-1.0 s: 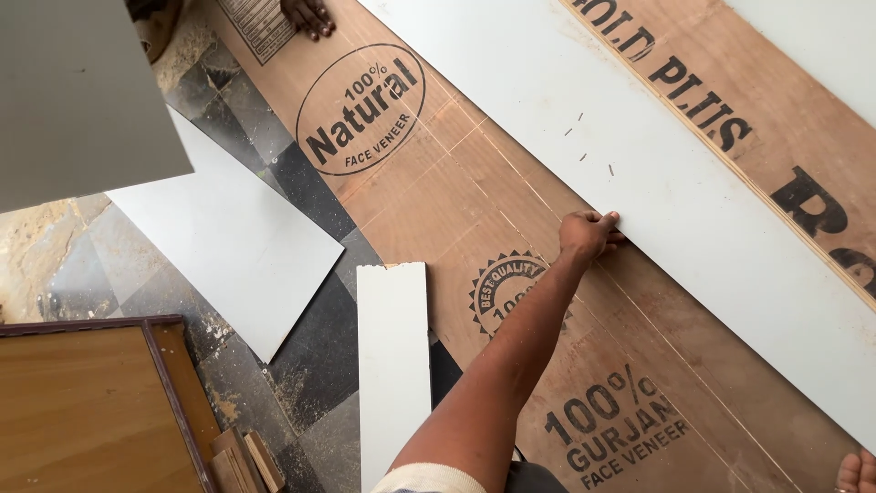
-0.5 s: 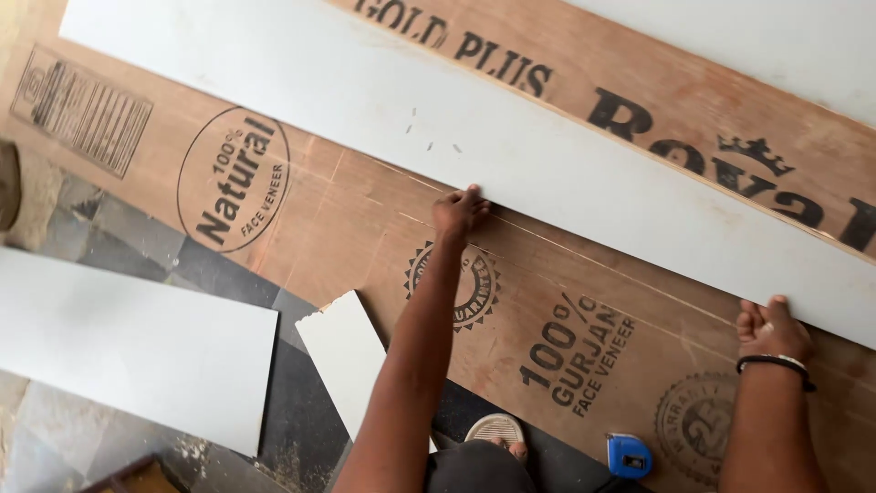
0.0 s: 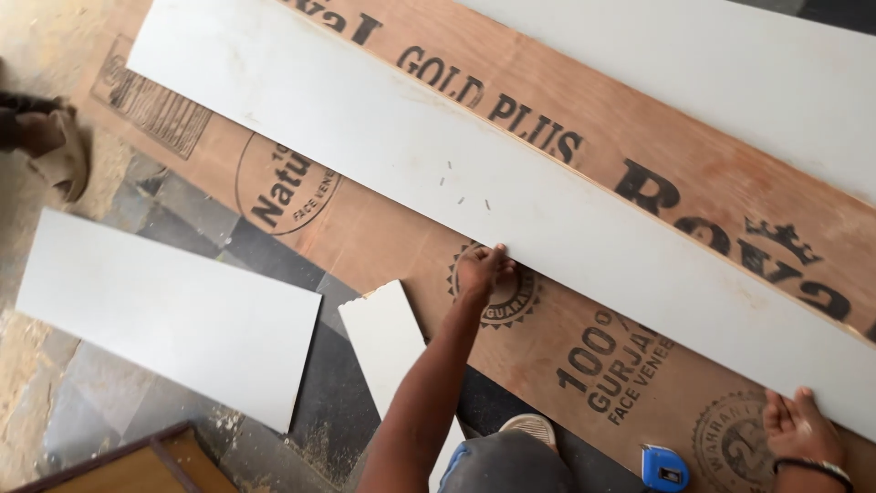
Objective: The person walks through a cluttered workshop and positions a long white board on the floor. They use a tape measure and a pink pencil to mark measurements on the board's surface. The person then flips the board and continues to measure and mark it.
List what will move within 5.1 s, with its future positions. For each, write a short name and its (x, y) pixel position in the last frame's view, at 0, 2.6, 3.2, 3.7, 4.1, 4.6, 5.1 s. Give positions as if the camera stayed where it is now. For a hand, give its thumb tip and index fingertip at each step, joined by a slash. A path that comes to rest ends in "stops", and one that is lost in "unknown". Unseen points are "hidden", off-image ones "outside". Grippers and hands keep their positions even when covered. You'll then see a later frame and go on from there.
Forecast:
long white laminate board: (547, 192) (496, 237) stops
blue tape measure: (664, 468) (650, 390) (683, 376) (835, 421) (857, 375) outside (863, 56)
left hand: (501, 245)/(504, 257) (464, 237)/(445, 242) (644, 263)/(634, 253) (647, 218)/(629, 241) (645, 223)/(639, 236) outside (834, 99)/(771, 205)
right hand: (805, 386)/(797, 392) (638, 390)/(664, 389) (674, 399)/(658, 358) (817, 399)/(794, 415) (830, 363)/(805, 369) outside outside

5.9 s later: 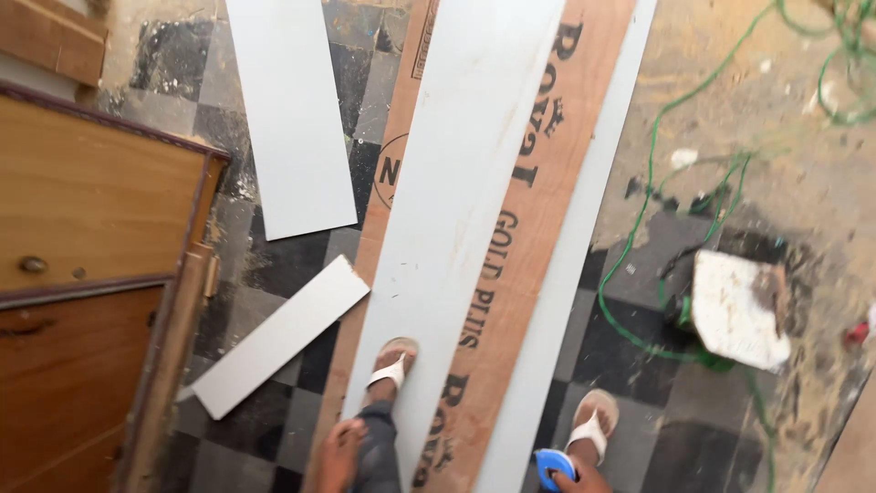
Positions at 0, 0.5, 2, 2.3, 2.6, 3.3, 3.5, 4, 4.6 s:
long white laminate board: (431, 322) (431, 322) (431, 322) (431, 322) (431, 322) (431, 322) (431, 322) (431, 322) (444, 385)
Royal Gold Plus plywood strip: (486, 356) (486, 356) (481, 363) (483, 365) (491, 368) (535, 372) (550, 379) (566, 401) (581, 431)
blue tape measure: (553, 468) (677, 464) hidden hidden hidden hidden (657, 414) stops
right hand: (559, 473)/(558, 462) (681, 471)/(670, 450) (483, 396)/(464, 380) (507, 397)/(480, 380) (493, 402)/(473, 381) (525, 409)/(517, 384) (531, 409)/(527, 386) (510, 451)/(505, 435) (529, 476)/(501, 487)

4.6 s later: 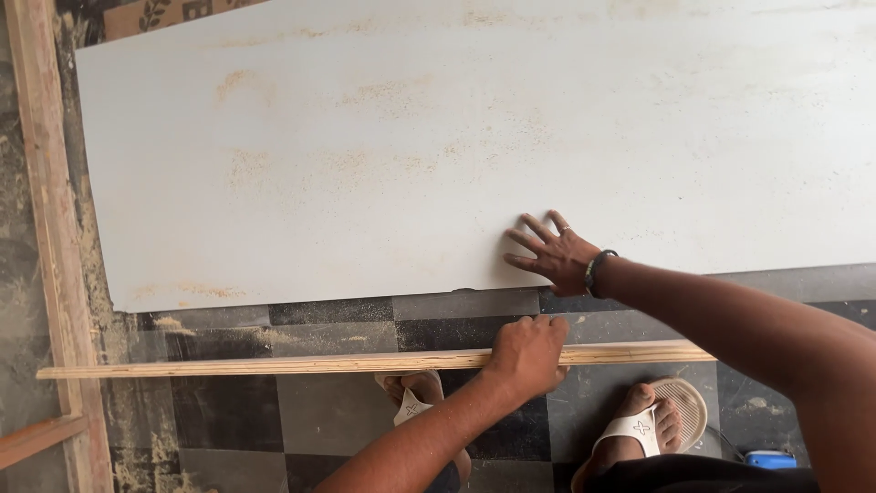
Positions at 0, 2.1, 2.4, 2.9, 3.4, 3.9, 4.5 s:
long white laminate board: (561, 130) (704, 72) (720, 64) (735, 71) (635, 83) (635, 83) (677, 75)
Royal Gold Plus plywood strip: (657, 352) (768, 328) (793, 323) (774, 336) (715, 314) (667, 323) (702, 326)
left hand: (561, 373)/(547, 335) (535, 339)/(510, 321) (540, 341)/(511, 320) (544, 349)/(520, 326) (578, 333)/(537, 309) (434, 217)/(419, 243) (367, 250)/(377, 268)
right hand: (552, 294)/(505, 257) outside outside outside (664, 195)/(665, 214) (589, 340)/(578, 326) (596, 344)/(581, 330)

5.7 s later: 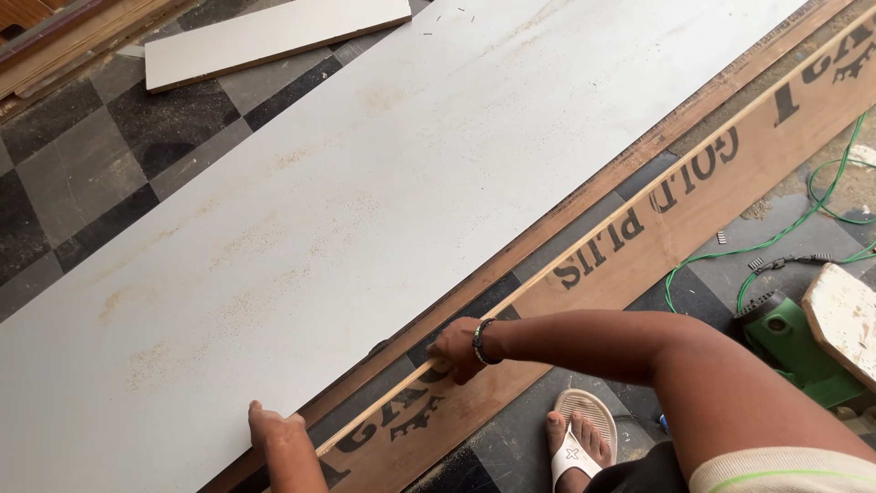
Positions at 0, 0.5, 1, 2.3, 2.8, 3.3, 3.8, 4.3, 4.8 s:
long white laminate board: (424, 171) (404, 174) (404, 174) (401, 182) (419, 174) (412, 159) (448, 102) stops
Royal Gold Plus plywood strip: (527, 322) (519, 318) (528, 305) (586, 238) stops
left hand: (252, 404)/(267, 411) (326, 358)/(290, 357) (386, 369)/(356, 368) (296, 395)/(314, 405) (278, 401)/(292, 403) (268, 381)/(277, 386) (294, 325)/(277, 338) (315, 251)/(302, 231) (388, 258)/(342, 216)
right hand: (460, 377)/(439, 358) (489, 374)/(449, 340) (473, 321)/(457, 288) (505, 232)/(513, 237) (529, 208)/(536, 210) (500, 190)/(512, 155) (505, 183)/(517, 148) (526, 181)/(530, 168) (646, 427)/(709, 428)

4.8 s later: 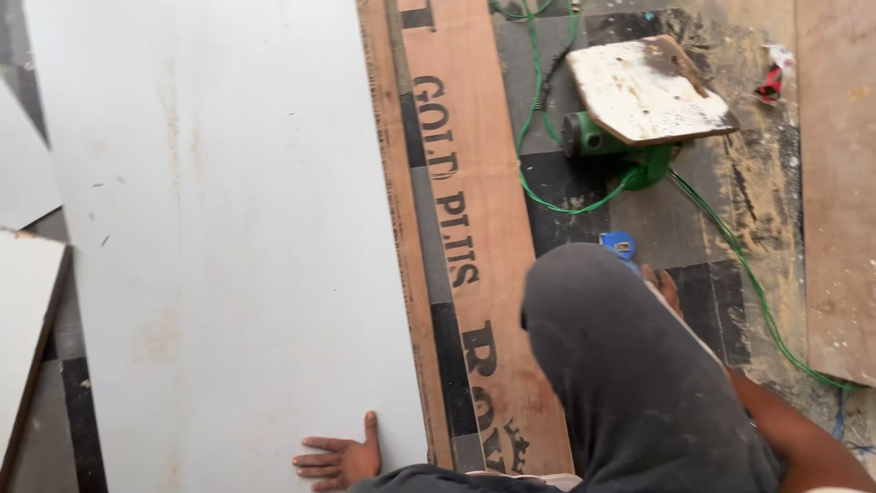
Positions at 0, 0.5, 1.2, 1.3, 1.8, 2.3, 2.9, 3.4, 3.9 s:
blue tape measure: (617, 246) (570, 246) (468, 245) (420, 285) (350, 452) (326, 469) outside (375, 443) hidden
left hand: (367, 412)/(300, 443) (369, 430)/(300, 455) (346, 439)/(316, 441) (342, 438)/(318, 438) (355, 434)/(338, 423) (329, 470)/(321, 447) (333, 481)/(339, 488) (358, 432)/(371, 433) (378, 463)/(387, 468)
right hand: (627, 294)/(653, 253) (550, 202)/(544, 163) (446, 274)/(436, 253) (402, 314)/(391, 292) (337, 486)/(337, 463) (296, 484)/(304, 467) outside (338, 392)/(351, 404) (303, 141)/(298, 146)

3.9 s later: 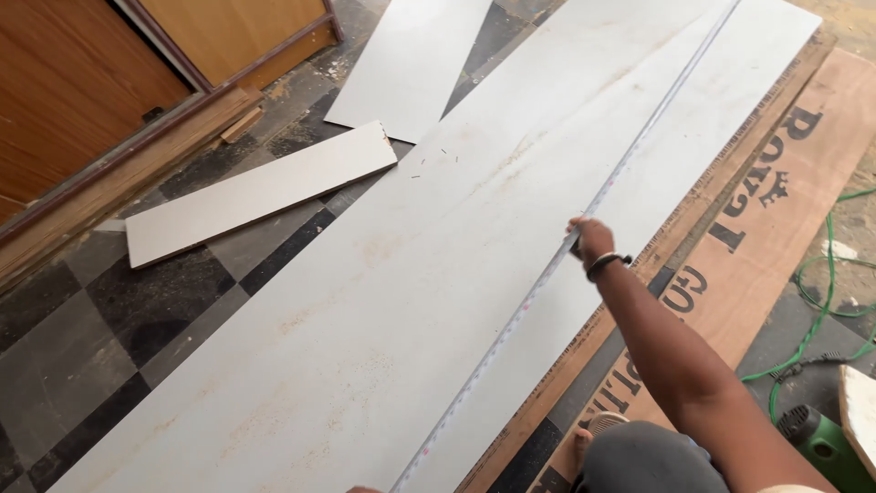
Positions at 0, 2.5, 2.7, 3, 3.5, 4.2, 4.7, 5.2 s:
blue tape measure: hidden (427, 471) (423, 474) outside outside (421, 492) stops
pink pencil: hidden hidden hidden (509, 383) (518, 372) (494, 383) stops
left hand: (401, 471)/(400, 484) (424, 441)/(424, 441) (422, 445)/(420, 445) (418, 467)/(418, 466) (416, 465)/(407, 457) (421, 464)/(413, 454) stops

